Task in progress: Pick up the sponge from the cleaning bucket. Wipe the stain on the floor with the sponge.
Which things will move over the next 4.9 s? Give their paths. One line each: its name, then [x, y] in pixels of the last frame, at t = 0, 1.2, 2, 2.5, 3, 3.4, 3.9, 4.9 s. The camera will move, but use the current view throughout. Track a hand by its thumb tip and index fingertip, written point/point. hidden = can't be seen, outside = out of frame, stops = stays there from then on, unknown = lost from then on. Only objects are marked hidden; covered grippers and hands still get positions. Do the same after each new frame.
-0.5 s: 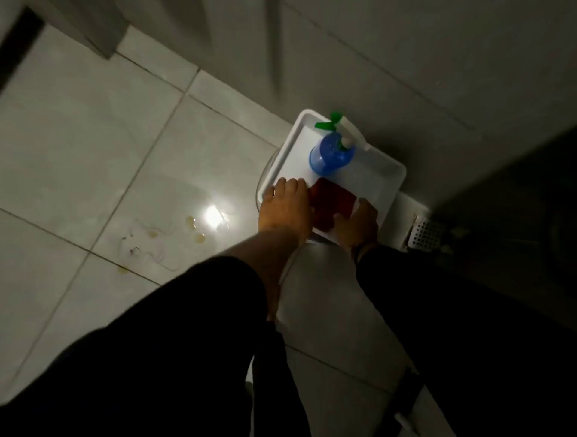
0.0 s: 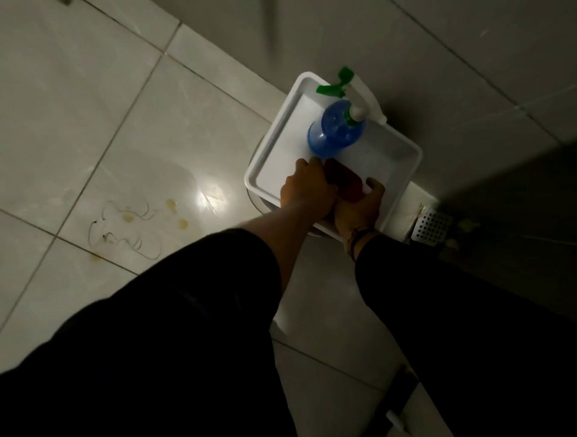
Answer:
red cloth-like sponge: [341, 182] [90, 213] [105, 249] [151, 224] [149, 237] [101, 233] [98, 244] [132, 166]
left hand: [334, 183]/[320, 171] [101, 281]/[73, 278] [100, 286]/[71, 280] [100, 286]/[72, 279] [102, 286]/[74, 279] [102, 285]/[74, 278] [103, 284]/[70, 279] [103, 286]/[77, 279]
right hand: [351, 185]/[359, 181] [99, 222]/[76, 197] [115, 271]/[96, 248] [154, 237]/[143, 210] [155, 250]/[142, 224] [117, 251]/[104, 227] [107, 255]/[86, 235] [125, 177]/[133, 148]

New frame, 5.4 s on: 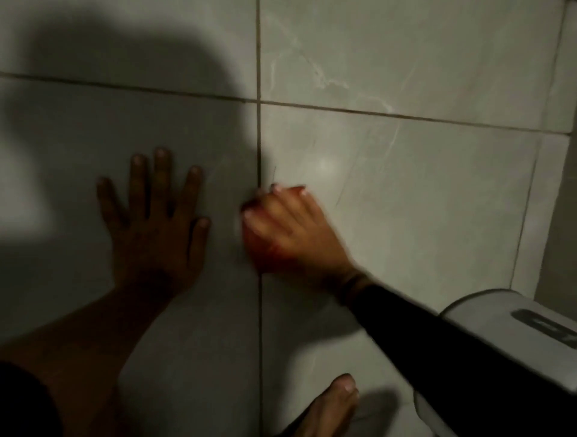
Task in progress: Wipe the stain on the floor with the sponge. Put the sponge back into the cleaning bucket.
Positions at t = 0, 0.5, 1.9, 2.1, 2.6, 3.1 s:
red cloth-like sponge: [273, 229] [253, 237] outside outside outside outside
left hand: [200, 218]/[187, 166] [201, 218]/[188, 166] [364, 365]/[337, 361] outside outside outside
right hand: [267, 231]/[264, 189] [231, 257]/[241, 210] outside/[413, 433] outside outside outside

